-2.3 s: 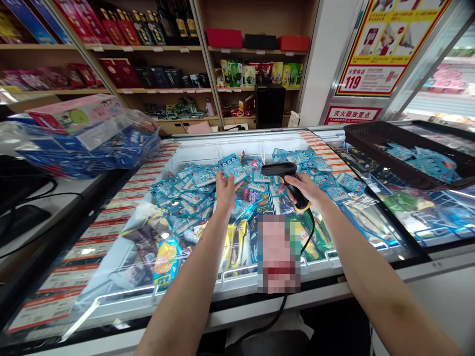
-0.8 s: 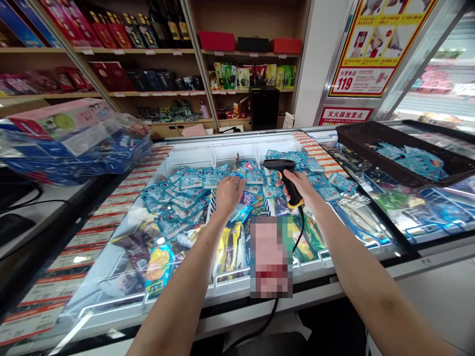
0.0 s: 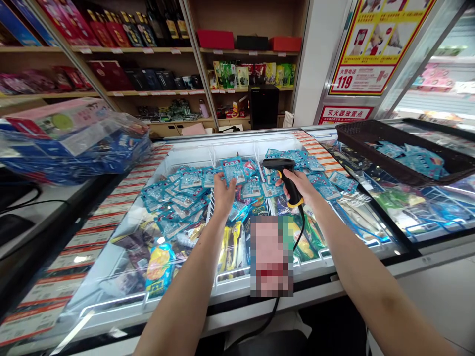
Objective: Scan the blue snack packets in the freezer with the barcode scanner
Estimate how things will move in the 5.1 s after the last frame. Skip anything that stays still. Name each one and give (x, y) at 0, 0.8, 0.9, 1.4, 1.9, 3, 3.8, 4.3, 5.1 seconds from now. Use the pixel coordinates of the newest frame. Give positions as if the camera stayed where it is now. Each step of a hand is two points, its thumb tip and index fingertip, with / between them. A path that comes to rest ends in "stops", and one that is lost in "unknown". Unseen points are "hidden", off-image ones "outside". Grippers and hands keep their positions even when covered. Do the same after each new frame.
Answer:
blue snack packet: (234, 171) (229, 169) (229, 170) (230, 169) (217, 165) (213, 179) hidden hidden hidden
blue snack packet: hidden hidden hidden hidden hidden hidden (238, 179) (234, 181) (223, 173)
left hand: (236, 177)/(227, 173) (231, 176)/(222, 170) (230, 175)/(221, 171) (231, 175)/(223, 170) (213, 173)/(207, 165) (240, 185)/(236, 180) (249, 188)/(246, 176) (235, 179)/(227, 174) (224, 176)/(210, 171)
right hand: (284, 171)/(281, 180) (279, 177)/(276, 183) (280, 177)/(276, 183) (279, 178)/(276, 184) (283, 174)/(279, 180) (283, 173)/(280, 181) (283, 173)/(280, 182) (283, 173)/(280, 180) (280, 177)/(277, 183)

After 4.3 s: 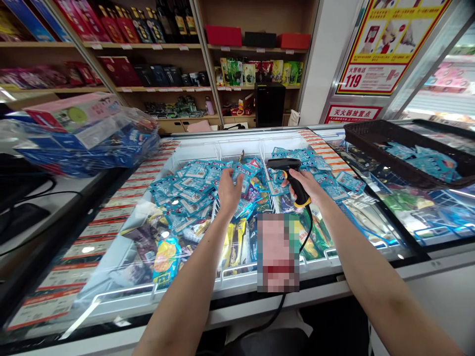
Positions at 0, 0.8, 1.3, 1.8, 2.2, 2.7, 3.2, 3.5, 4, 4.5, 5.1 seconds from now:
black and yellow barcode scanner: (292, 176) (290, 178) (289, 179) (292, 176) (295, 176) (305, 171) (307, 169) (306, 169) (302, 170) (300, 171) (290, 178)
blue snack packet: (240, 177) (229, 169) (223, 167) (216, 166) (216, 173) hidden hidden hidden hidden hidden hidden
blue snack packet: hidden hidden hidden hidden hidden hidden (265, 183) (266, 183) (248, 182) (237, 166) (233, 167)
left hand: (242, 175)/(234, 171) (231, 172)/(217, 166) unknown
right hand: (291, 171)/(287, 177) (289, 174)/(284, 181) (287, 176)/(284, 184) (292, 172)/(287, 179) (295, 170)/(291, 177) (305, 164)/(300, 170) (307, 162)/(301, 167) (306, 162)/(301, 168) (301, 164)/(297, 170) (299, 165)/(296, 173) (287, 175)/(284, 183)

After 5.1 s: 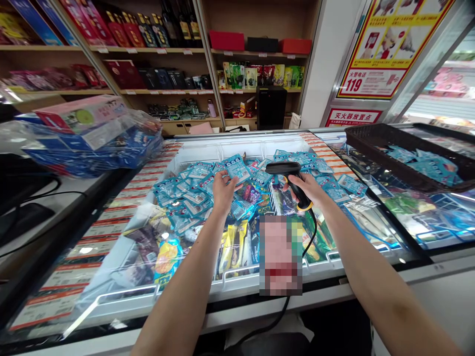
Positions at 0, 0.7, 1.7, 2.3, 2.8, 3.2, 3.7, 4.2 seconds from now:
black and yellow barcode scanner: (292, 180) (292, 180) (287, 179) (281, 175) (287, 172) (285, 174) stops
blue snack packet: (237, 169) (234, 167) (225, 180) hidden hidden hidden hidden hidden
blue snack packet: hidden hidden hidden (243, 178) (251, 175) (245, 164) stops
left hand: (240, 178)/(230, 174) (237, 176)/(228, 171) (241, 187)/(241, 180) (253, 182)/(250, 175) (261, 180)/(247, 171) (245, 173)/(239, 167) (246, 173)/(245, 170) (247, 174)/(245, 169)
right hand: (290, 177)/(287, 185) (290, 177)/(287, 184) (287, 175)/(283, 178) (282, 170)/(277, 176) (288, 169)/(282, 174) (286, 170)/(280, 177) (285, 173)/(278, 184) (286, 174)/(279, 180)

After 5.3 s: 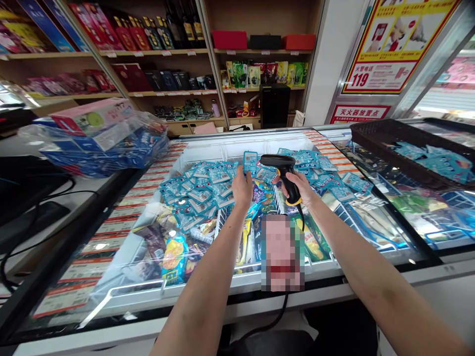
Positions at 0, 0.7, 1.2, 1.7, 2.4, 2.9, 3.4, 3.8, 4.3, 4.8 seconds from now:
black and yellow barcode scanner: (286, 174) (287, 173) (287, 172) (286, 172) (286, 172) (285, 173) (285, 174) (284, 174) (288, 170) (293, 167)
blue snack packet: (251, 163) (221, 172) (225, 172) (225, 172) (225, 172) (225, 172) (225, 172) (225, 172) hidden hidden
blue snack packet: hidden hidden hidden (257, 179) (246, 176) (251, 170) (250, 169) (250, 168) (225, 165) (228, 171)
left hand: (249, 171)/(245, 165) (219, 176)/(213, 167) (263, 189)/(266, 176) (265, 186)/(259, 176) (264, 186)/(255, 179) (251, 179)/(243, 173) (250, 179)/(243, 172) (248, 178)/(242, 171) (227, 171)/(220, 163) (244, 180)/(245, 173)
right hand: (288, 174)/(281, 177) (289, 170)/(282, 175) (289, 169)/(282, 177) (289, 169)/(282, 178) (288, 170)/(281, 179) (288, 169)/(280, 177) (287, 170)/(280, 180) (286, 171)/(280, 182) (290, 167)/(284, 174) (294, 164)/(289, 173)

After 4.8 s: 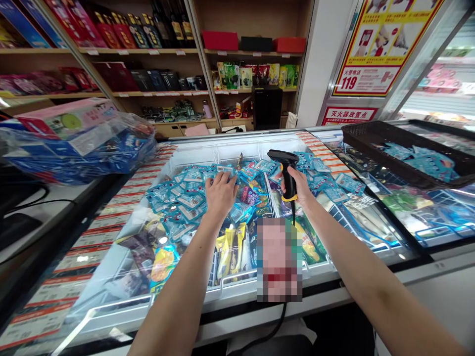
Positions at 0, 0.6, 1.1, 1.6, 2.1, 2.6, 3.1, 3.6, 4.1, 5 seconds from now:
black and yellow barcode scanner: (287, 170) (295, 165) (294, 166) (292, 168) (288, 170) (282, 175) (281, 177) (280, 177) (279, 178) (282, 174)
blue snack packet: hidden hidden (264, 166) (245, 172) (241, 169) (241, 170) (241, 170) (241, 170) (241, 168) (238, 168)
left hand: (237, 185)/(239, 177) (251, 177)/(250, 171) (271, 173)/(269, 165) (242, 174)/(247, 177) (240, 179)/(234, 172) (241, 178)/(234, 174) (243, 179)/(234, 174) (242, 178)/(234, 174) (241, 178)/(236, 172) (239, 178)/(233, 170)
right hand: (289, 167)/(283, 176) (298, 163)/(291, 169) (297, 163)/(290, 169) (295, 165)/(289, 171) (290, 168)/(284, 174) (285, 173)/(277, 178) (283, 175)/(277, 182) (283, 176)/(276, 181) (281, 177)/(274, 181) (286, 173)/(277, 180)

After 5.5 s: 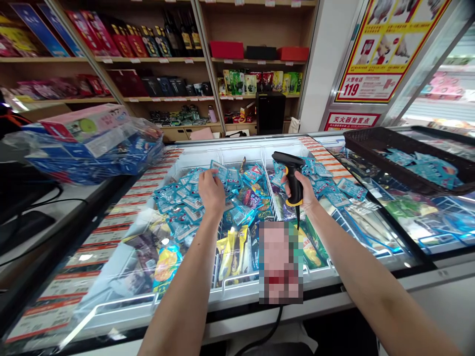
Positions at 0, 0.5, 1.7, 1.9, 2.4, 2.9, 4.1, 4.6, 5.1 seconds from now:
black and yellow barcode scanner: (292, 173) (298, 171) (324, 169) (328, 168) (317, 168) (308, 171) (289, 184) (287, 186) (292, 183)
blue snack packet: hidden hidden hidden hidden (290, 165) (271, 171) (242, 178) hidden hidden
left hand: (215, 178)/(218, 171) (232, 187)/(232, 176) (266, 181)/(264, 170) (284, 169)/(281, 162) (297, 167)/(293, 159) (278, 175)/(268, 167) (241, 181)/(236, 179) unknown
right hand: (296, 172)/(286, 175) (302, 169)/(294, 172) (330, 166)/(320, 171) (333, 166)/(321, 171) (320, 166)/(312, 167) (309, 168)/(302, 169) (292, 182)/(282, 187) (289, 186)/(283, 191) (294, 180)/(286, 186)

